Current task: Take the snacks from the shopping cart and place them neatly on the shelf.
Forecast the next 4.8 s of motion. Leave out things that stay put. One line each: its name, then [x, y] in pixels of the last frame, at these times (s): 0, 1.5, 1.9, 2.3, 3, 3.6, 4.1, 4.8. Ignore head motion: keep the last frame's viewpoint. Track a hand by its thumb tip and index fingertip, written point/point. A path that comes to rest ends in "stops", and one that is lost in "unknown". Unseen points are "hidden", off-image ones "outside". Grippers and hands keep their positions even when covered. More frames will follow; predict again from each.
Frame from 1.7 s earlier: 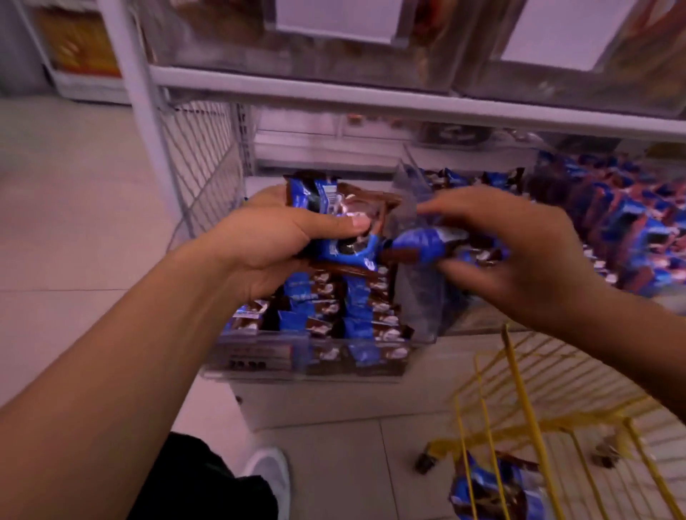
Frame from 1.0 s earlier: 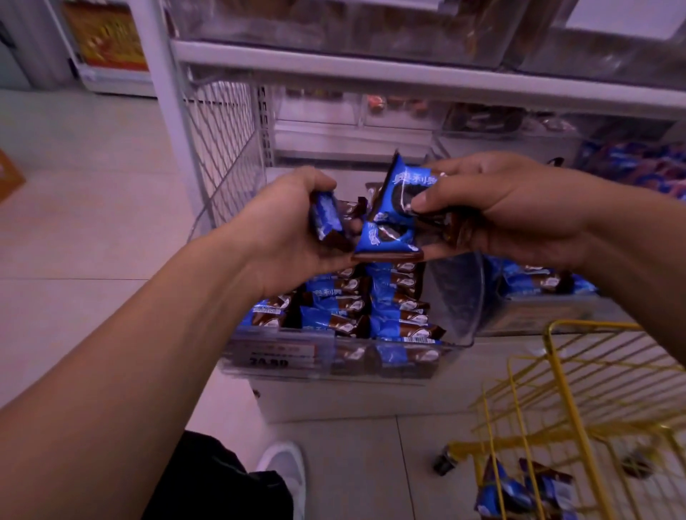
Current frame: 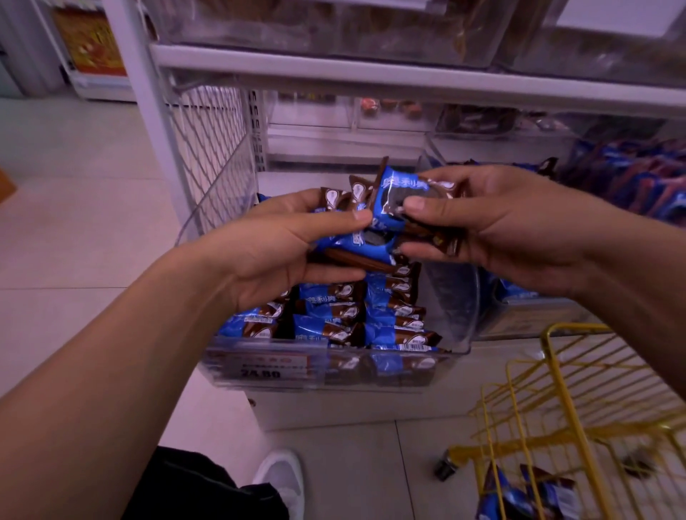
bunch of blue-brown Oreo packs: [384, 217] [337, 176] [272, 198] [272, 198] hidden hidden [282, 196] [282, 196]
bunch of blue-brown Oreo packs: hidden hidden hidden hidden outside outside outside [458, 270]
left hand: [369, 222]/[371, 211] [307, 239]/[285, 233] [287, 291]/[283, 260] [284, 284]/[283, 270] outside/[530, 497] outside/[540, 475] outside [472, 262]/[474, 245]
right hand: [410, 208]/[390, 192] [330, 199]/[332, 187] [261, 216]/[266, 176] [271, 209]/[268, 147] outside outside outside [532, 281]/[497, 273]

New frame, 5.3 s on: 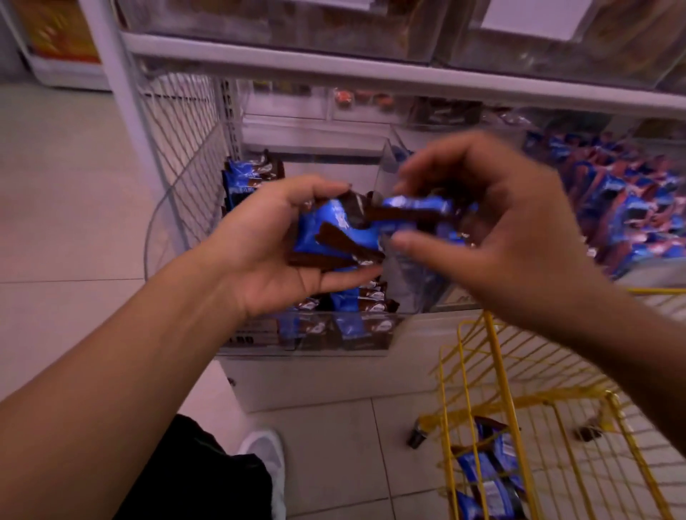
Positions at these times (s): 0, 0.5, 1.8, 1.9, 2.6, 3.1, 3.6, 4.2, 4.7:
bunch of blue-brown Oreo packs: [370, 227] [371, 223] [300, 178] [305, 177] [244, 192] [258, 208] stops
bunch of blue-brown Oreo packs: [488, 474] [488, 474] [488, 474] [488, 474] [488, 474] [488, 474] [506, 508] [523, 462] [673, 349]
left hand: [349, 194]/[378, 205] [372, 188]/[398, 211] [274, 149]/[272, 166] [213, 124]/[224, 127] [242, 269]/[228, 207] [285, 242]/[263, 240] [474, 445]/[480, 412] [489, 447]/[483, 419] [638, 379]/[594, 335]
right hand: [395, 238]/[400, 188] [401, 255]/[401, 148] [303, 224]/[297, 182] [286, 201]/[300, 178] [250, 227]/[242, 169] [459, 278]/[485, 296] outside/[447, 419] [526, 500]/[505, 458] outside/[625, 290]

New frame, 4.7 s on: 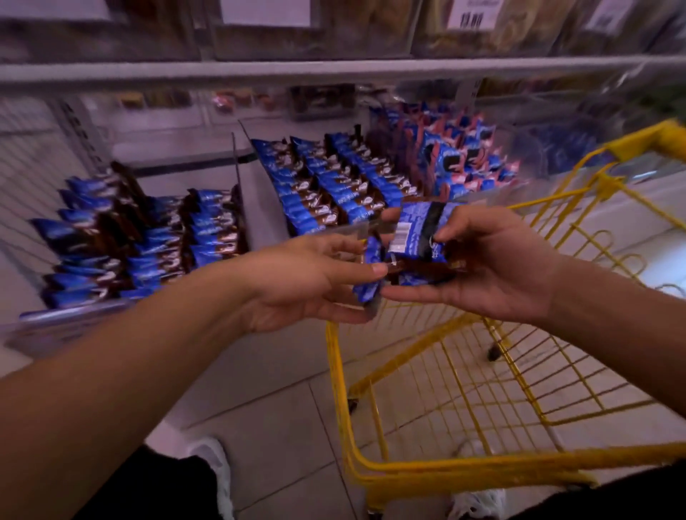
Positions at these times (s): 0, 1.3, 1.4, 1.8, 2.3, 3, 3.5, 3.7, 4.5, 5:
bunch of blue-brown Oreo packs: [405, 249] [381, 241] [393, 241] [409, 231] [409, 229] [394, 243] [394, 211] [397, 208] [379, 212] [380, 226]
left hand: [389, 278]/[386, 257] [383, 271]/[383, 235] [389, 258]/[390, 236] [385, 249]/[371, 213] [368, 239]/[380, 225] [396, 250]/[386, 220] [357, 202]/[342, 189] [355, 205]/[346, 176] [359, 221]/[336, 161] [372, 232]/[373, 191]
right hand: [440, 243]/[379, 215] [410, 239]/[393, 233] [408, 242]/[392, 230] [443, 216]/[430, 211] [444, 202]/[421, 204] [404, 252]/[397, 250] [444, 225]/[433, 186] [438, 227]/[422, 184] [411, 258]/[412, 206] [383, 276]/[389, 204]

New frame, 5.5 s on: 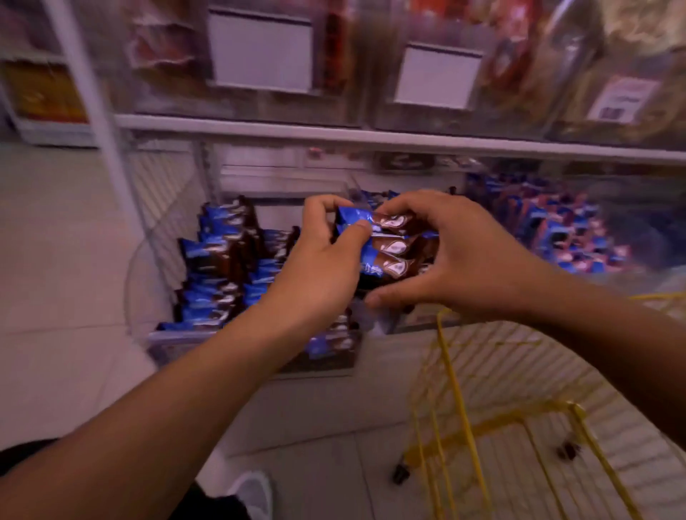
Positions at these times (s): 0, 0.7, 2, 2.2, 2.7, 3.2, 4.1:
clear plastic snack bin: [252, 289] [252, 289] [252, 289] [252, 289] [252, 283] [252, 255] [253, 267]
bunch of blue-brown Oreo packs: [381, 247] [165, 278] [183, 248] [180, 246] [169, 258] stops
left hand: [363, 218]/[359, 207] [174, 257]/[174, 261] [227, 290]/[219, 261] [229, 291]/[220, 260] [258, 350]/[231, 334] [230, 301]/[245, 293] [236, 319]/[232, 310]
right hand: [367, 305]/[370, 223] [179, 308]/[189, 266] [206, 170]/[197, 215] [217, 178]/[224, 205] [292, 327]/[299, 330] [294, 292]/[298, 291] [298, 311]/[290, 297]

